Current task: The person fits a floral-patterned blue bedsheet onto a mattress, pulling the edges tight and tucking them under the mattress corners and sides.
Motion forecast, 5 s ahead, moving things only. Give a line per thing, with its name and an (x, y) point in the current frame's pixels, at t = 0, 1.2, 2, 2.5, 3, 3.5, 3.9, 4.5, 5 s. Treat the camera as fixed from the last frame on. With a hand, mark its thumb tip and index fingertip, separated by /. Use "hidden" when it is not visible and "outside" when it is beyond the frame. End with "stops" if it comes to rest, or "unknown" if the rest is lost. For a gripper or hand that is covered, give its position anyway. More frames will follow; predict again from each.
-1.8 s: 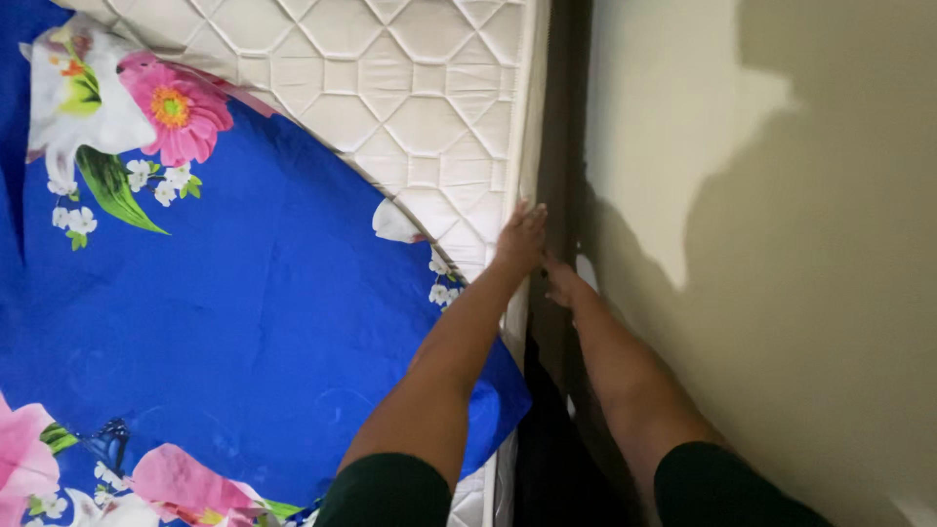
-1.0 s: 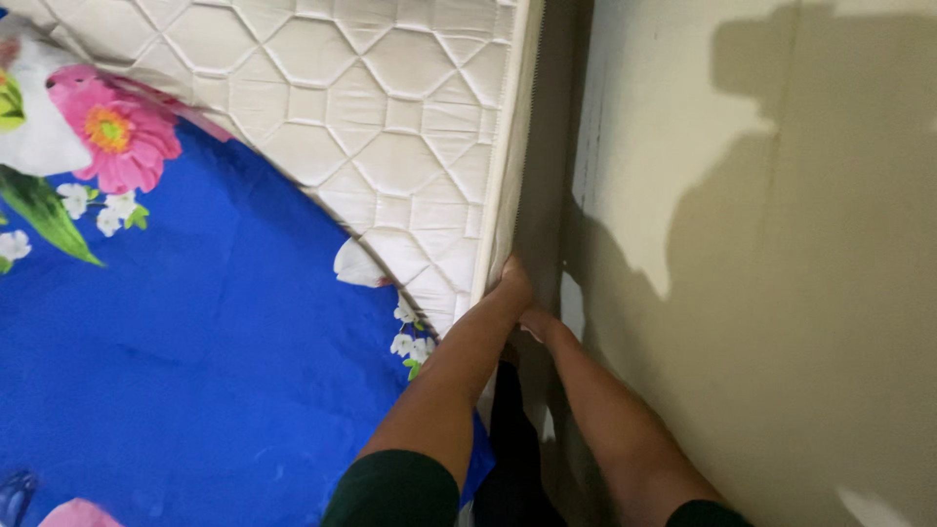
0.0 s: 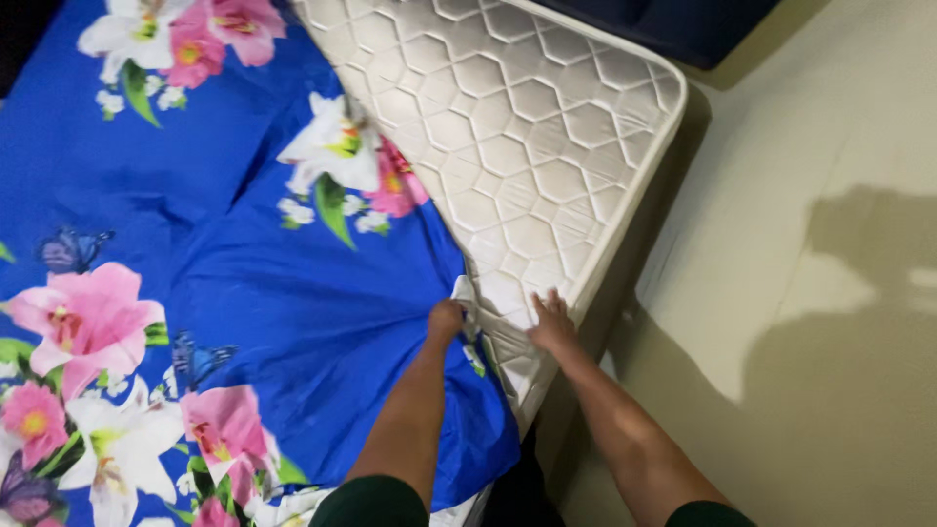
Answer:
blue floral bedsheet: (205, 263) (70, 462) (104, 432) (137, 397) (140, 402) (136, 454) (135, 438) (165, 367) (196, 358)
left hand: (465, 298)/(458, 298) (369, 452)/(374, 423) (532, 401)/(544, 372) (446, 348)/(436, 314) (478, 371)/(469, 358) (509, 456)/(512, 447) (498, 450)/(499, 439) (541, 244)/(544, 247) (520, 295)/(518, 297)
right hand: (525, 333)/(531, 293) outside (484, 307)/(466, 301) (550, 36)/(493, 34) (573, 126)/(535, 113) (452, 214)/(434, 230) (501, 134)/(479, 117) (491, 159)/(483, 171) (477, 22)/(449, 37)

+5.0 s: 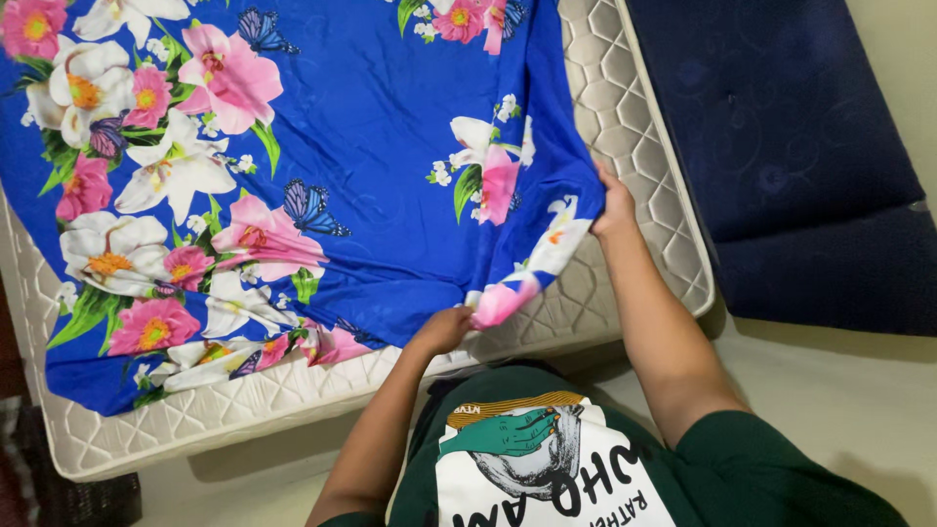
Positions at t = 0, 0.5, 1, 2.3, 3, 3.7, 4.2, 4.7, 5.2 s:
blue floral bedsheet: (286, 183) (274, 170) (302, 149) (505, 142) (524, 127) (533, 124) (539, 130) (522, 136) (517, 139)
left hand: (474, 323)/(472, 323) (477, 280)/(481, 267) (563, 246)/(572, 237) (654, 257)/(679, 250) (656, 272)/(692, 239) (667, 269)/(694, 238) (682, 247)/(687, 246) (661, 238)/(666, 236) (648, 245)/(651, 241)
right hand: (601, 166)/(582, 156) (521, 275)/(518, 271) (586, 309)/(602, 291) (671, 301)/(699, 311) (676, 285)/(705, 290) (688, 290)/(709, 303) (714, 324)/(711, 333) (708, 309)/(700, 314) (709, 306)/(702, 309)

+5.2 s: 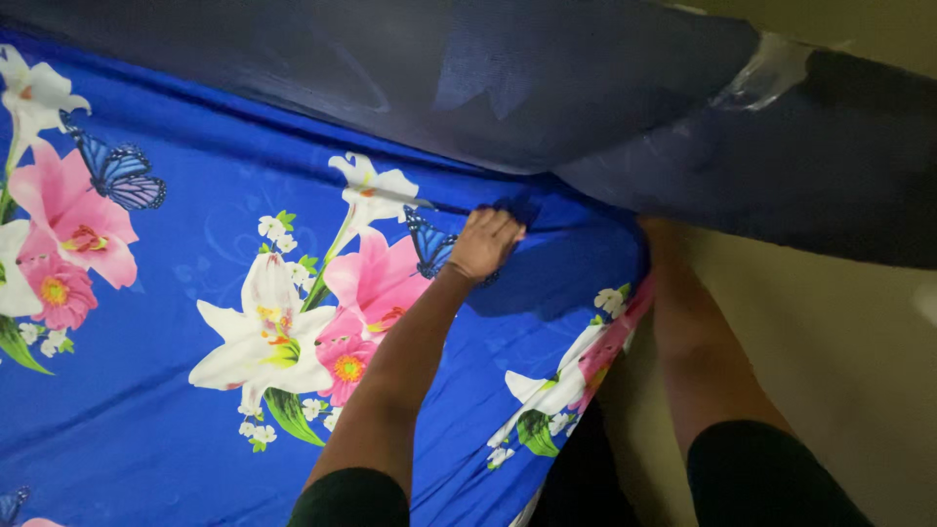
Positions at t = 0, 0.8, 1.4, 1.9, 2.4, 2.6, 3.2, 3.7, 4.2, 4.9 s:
blue floral bedsheet: (256, 337) (260, 334) (260, 323) (249, 342) (250, 344) (247, 344) (248, 346) (231, 373) (140, 511) outside
left hand: (516, 233)/(513, 224) (522, 250)/(526, 219) (511, 254)/(509, 220) (511, 259)/(509, 224) (527, 271)/(513, 212) (537, 299)/(523, 222) (539, 290)/(526, 211) (528, 389)/(516, 337) (438, 441)/(434, 432) outside
right hand: (654, 172)/(651, 175) (656, 181)/(653, 181) (652, 207)/(648, 206) (626, 245)/(621, 243) (619, 270)/(612, 266) (615, 267)/(609, 262) (627, 264)/(621, 257) (625, 308)/(613, 297) (622, 402)/(598, 376) (573, 519)/(544, 494)

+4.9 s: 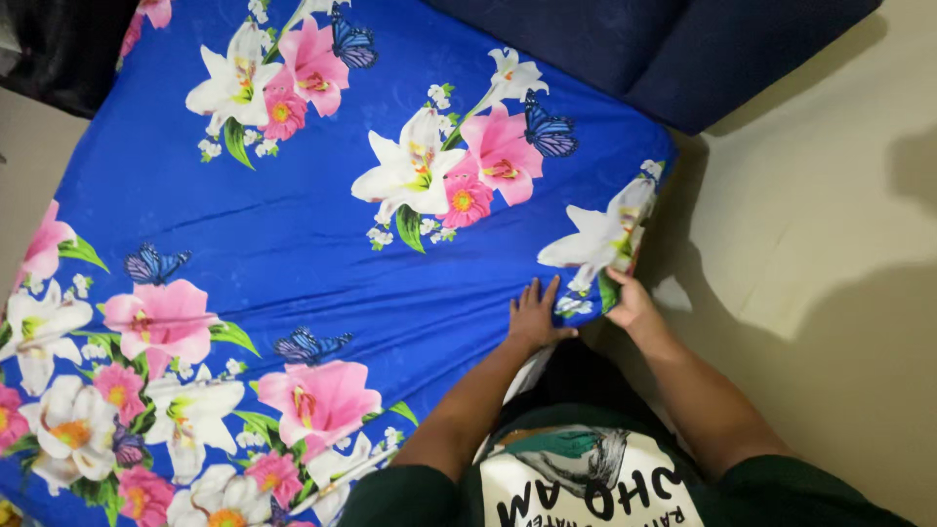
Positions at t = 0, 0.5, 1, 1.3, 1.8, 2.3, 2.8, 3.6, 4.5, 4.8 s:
blue floral bedsheet: (300, 285) (322, 290) (307, 307) (289, 343) (309, 358) (345, 307) (378, 274) (419, 238) (426, 224) (433, 218)
left hand: (575, 336)/(554, 275) (558, 289)/(569, 274) (574, 336)/(588, 280) (548, 383)/(561, 354) (513, 426)/(534, 416) (524, 440)/(528, 417) (572, 314)/(586, 305) (590, 280)/(600, 271) (612, 272)/(608, 257) (613, 271)/(606, 253)
right hand: (611, 261)/(593, 255) (626, 260)/(601, 263) (600, 302)/(582, 291) (593, 354)/(567, 334) (608, 365)/(590, 351) (618, 366)/(626, 360) (581, 361)/(596, 339) (601, 265)/(599, 259) (600, 263)/(594, 257) (597, 269)/(591, 265)

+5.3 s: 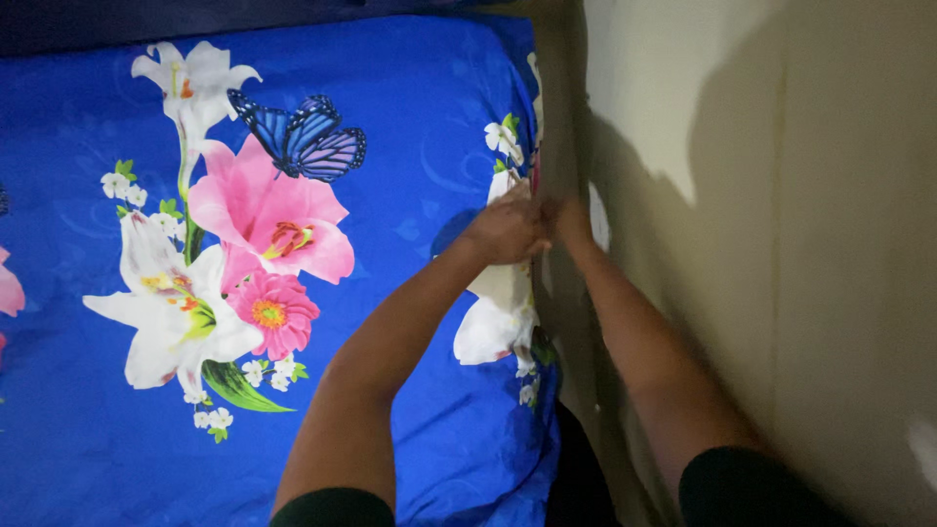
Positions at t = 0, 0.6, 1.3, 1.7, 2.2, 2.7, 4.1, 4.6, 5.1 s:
blue floral bedsheet: (249, 344) (257, 319) (276, 297) (276, 287) (272, 270) (270, 252) (227, 441) outside outside
left hand: (545, 241)/(537, 225) (530, 145)/(528, 127) (537, 108)/(535, 69) (552, 83)/(545, 52) (551, 51)/(544, 29) (548, 40)/(543, 26) (524, 419)/(523, 388) (500, 514)/(483, 476) (505, 512)/(484, 457)
right hand: (545, 202)/(539, 199) (534, 137)/(531, 130) (519, 134)/(516, 126) (516, 156)/(511, 150) (504, 150)/(502, 142) (504, 147)/(504, 138) (541, 352)/(536, 336) (490, 445)/(527, 412) (494, 414)/(531, 381)

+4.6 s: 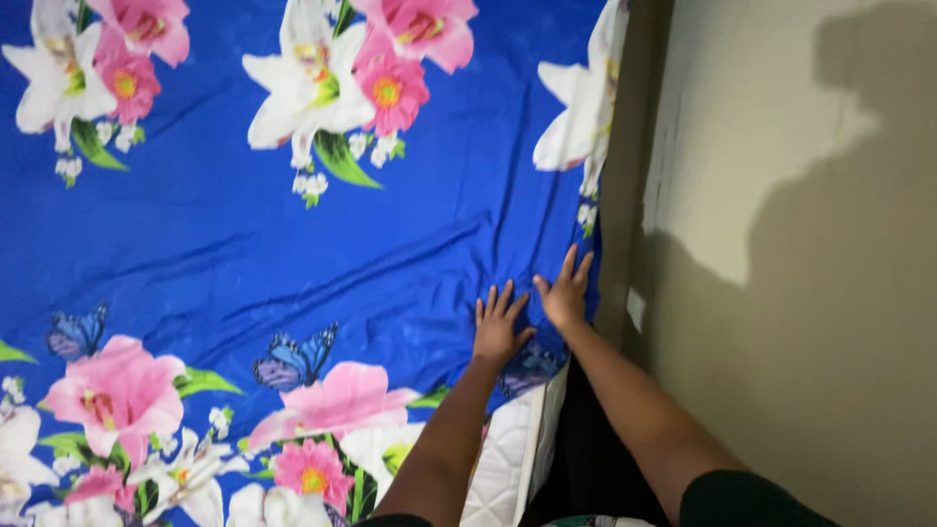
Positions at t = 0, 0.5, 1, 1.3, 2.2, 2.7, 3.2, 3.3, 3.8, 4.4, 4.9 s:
blue floral bedsheet: (293, 278) (301, 327) (304, 329) (299, 330) (271, 408) (256, 467) (235, 518) (239, 525) outside outside outside
left hand: (534, 333)/(526, 293) (535, 342)/(527, 288) (536, 408)/(538, 364) (517, 368)/(519, 358) (431, 436)/(465, 416) (435, 526)/(455, 503) outside outside outside outside outside
right hand: (535, 278)/(577, 247) (539, 267)/(581, 234) (567, 335)/(585, 324) (571, 336)/(566, 335) (584, 418)/(560, 403) (604, 486)/(591, 467) (601, 500)/(593, 502) (609, 502)/(600, 504) outside outside outside

